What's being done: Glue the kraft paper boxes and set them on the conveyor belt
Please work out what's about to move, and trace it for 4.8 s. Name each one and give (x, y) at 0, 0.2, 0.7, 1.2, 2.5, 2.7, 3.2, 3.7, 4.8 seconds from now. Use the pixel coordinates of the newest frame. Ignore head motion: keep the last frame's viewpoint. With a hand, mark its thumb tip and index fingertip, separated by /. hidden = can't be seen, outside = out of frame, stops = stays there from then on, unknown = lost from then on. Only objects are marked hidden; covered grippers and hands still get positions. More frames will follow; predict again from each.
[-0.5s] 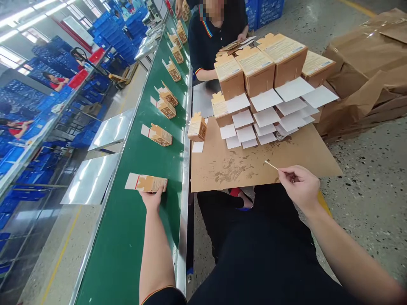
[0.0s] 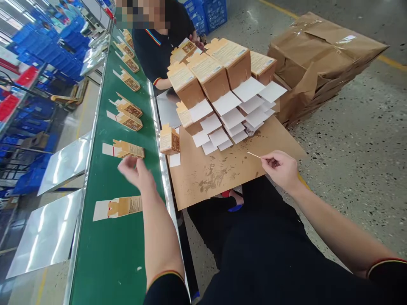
cotton glue swab: (254, 155) (257, 155) (258, 158) (234, 178) (256, 131) (255, 131) (257, 129) (217, 173) (232, 178)
small kraft paper box: (169, 141) (171, 150) (177, 175) (201, 169) (189, 186) (139, 213) (133, 213) (178, 181) (189, 178)
right hand: (259, 158)/(260, 162) (263, 159)/(263, 163) (266, 163)/(265, 167) (240, 180)/(239, 186) (259, 131)/(261, 138) (254, 131)/(260, 138) (259, 131)/(260, 136) (224, 174)/(223, 178) (242, 179)/(240, 185)

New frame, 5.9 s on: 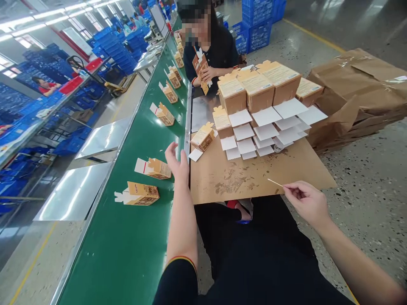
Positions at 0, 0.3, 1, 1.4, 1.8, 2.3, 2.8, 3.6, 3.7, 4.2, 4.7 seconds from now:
cotton glue swab: (275, 183) (290, 157) (278, 148) (255, 169) (239, 182) (254, 184) (267, 184) (278, 177) (277, 178) (286, 154) (277, 149)
small kraft paper box: (203, 137) (204, 139) (205, 172) (216, 167) (219, 166) (227, 168) (203, 174) (161, 187) stops
small kraft paper box: hidden hidden (199, 134) (199, 134) (199, 134) (199, 134) (199, 134) (199, 134) (199, 134) (199, 143) (184, 178)
left hand: (183, 151)/(173, 143) (203, 139)/(198, 140) (209, 180)/(201, 167) (223, 170)/(208, 162) (225, 170)/(208, 163) (234, 176)/(214, 165) (211, 176)/(190, 169) (165, 185)/(151, 185) (167, 154)/(159, 152) (199, 143)/(193, 140) (182, 182)/(181, 177)
right hand: (284, 187)/(283, 192) (299, 161)/(295, 166) (285, 152)/(280, 158) (265, 173)/(262, 176) (243, 184)/(241, 190) (263, 190)/(260, 195) (276, 188)/(273, 193) (287, 182)/(286, 186) (285, 183)/(284, 188) (294, 160)/(291, 165) (283, 151)/(281, 157)

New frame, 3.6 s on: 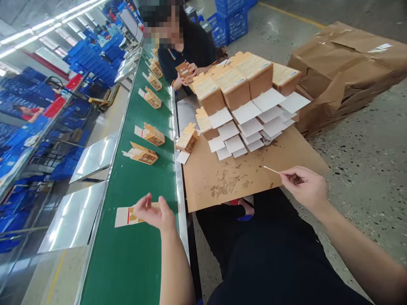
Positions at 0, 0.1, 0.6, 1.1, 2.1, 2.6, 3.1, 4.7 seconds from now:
cotton glue swab: (272, 170) (271, 171) (277, 145) (269, 141) (236, 187) (259, 179) (256, 177) (279, 158)
small kraft paper box: (187, 139) (187, 139) (190, 147) (180, 186) (210, 172) (222, 175) hidden (158, 170)
small kraft paper box: (185, 71) (185, 71) (185, 71) (185, 71) (185, 71) (185, 71) (185, 71) (187, 147)
left hand: (160, 197)/(146, 199) (157, 165)/(149, 164) (190, 147)/(184, 145) (178, 190)/(178, 185) (219, 174)/(201, 172) (232, 182)/(209, 177) unknown
right hand: (281, 174)/(281, 179) (279, 175)/(279, 180) (286, 150)/(284, 155) (275, 142)/(273, 148) (242, 189)/(241, 194) (267, 183)/(265, 187) (265, 180)/(264, 185) (288, 163)/(286, 164)

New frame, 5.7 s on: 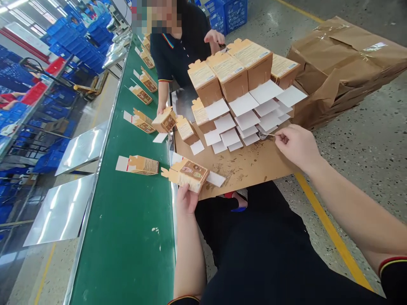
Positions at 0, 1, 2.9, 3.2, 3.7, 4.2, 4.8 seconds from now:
cotton glue swab: (270, 135) (233, 175) (259, 165) (257, 166) (254, 166) (238, 177) (256, 178)
small kraft paper box: (188, 174) (209, 171) (149, 139) stops
small kraft paper box: hidden hidden hidden (173, 144) (172, 150) (209, 171) (222, 173)
left hand: (187, 181)/(184, 168) (217, 175)/(197, 169) unknown
right hand: (275, 137)/(275, 141) (241, 178)/(240, 183) (266, 169)/(267, 174) (264, 169)/(266, 175) (262, 170)/(263, 175) (244, 180)/(244, 186) (263, 183)/(264, 188)

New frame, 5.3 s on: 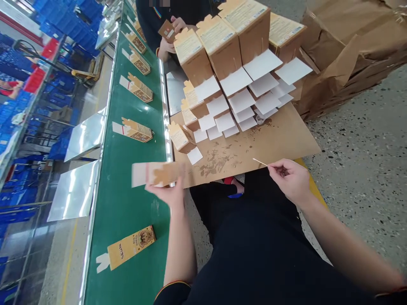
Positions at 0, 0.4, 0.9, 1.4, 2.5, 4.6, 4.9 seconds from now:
cotton glue swab: (261, 162) (271, 124) (263, 119) (272, 138) (242, 157) (281, 148) (277, 151)
small kraft paper box: (163, 175) (136, 181) (129, 95) stops
small kraft paper box: (182, 138) (182, 138) (182, 138) (169, 154) (197, 163) hidden (139, 177)
left hand: (181, 174)/(158, 177) (153, 182)/(130, 191) (154, 151)/(149, 152) (172, 153)/(171, 154) (211, 168)/(187, 165) unknown
right hand: (267, 166)/(267, 170) (279, 130)/(277, 134) (270, 122)/(272, 126) (281, 142)/(279, 144) (248, 160)/(250, 164) (282, 154)/(292, 154) (275, 154)/(287, 155)

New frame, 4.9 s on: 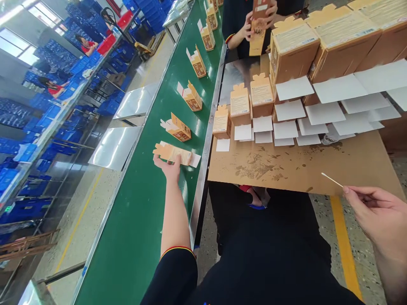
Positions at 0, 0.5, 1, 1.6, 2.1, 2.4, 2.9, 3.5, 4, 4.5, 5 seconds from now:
cotton glue swab: (333, 180) (331, 182) (328, 181) (347, 172) (356, 178) (328, 159) (338, 140) (324, 150) (258, 177) (275, 172) (292, 177)
small kraft paper box: (174, 154) (183, 148) (172, 147) (166, 140) (169, 131) (171, 125) (190, 152) (233, 152) (234, 153) (241, 158) (243, 160)
left hand: (180, 154)/(156, 151) (195, 155)/(182, 147) (186, 152)/(168, 146) (199, 126)/(195, 123) unknown
right hand: (331, 184)/(344, 190) (332, 187)/(343, 193) (338, 190)/(340, 191) (359, 182)/(359, 185) (365, 189)/(367, 188) (339, 166)/(338, 170) (343, 146)/(342, 153) (330, 157)/(325, 164) (265, 179)/(265, 186) (283, 180)/(282, 186) (300, 185)/(300, 191)

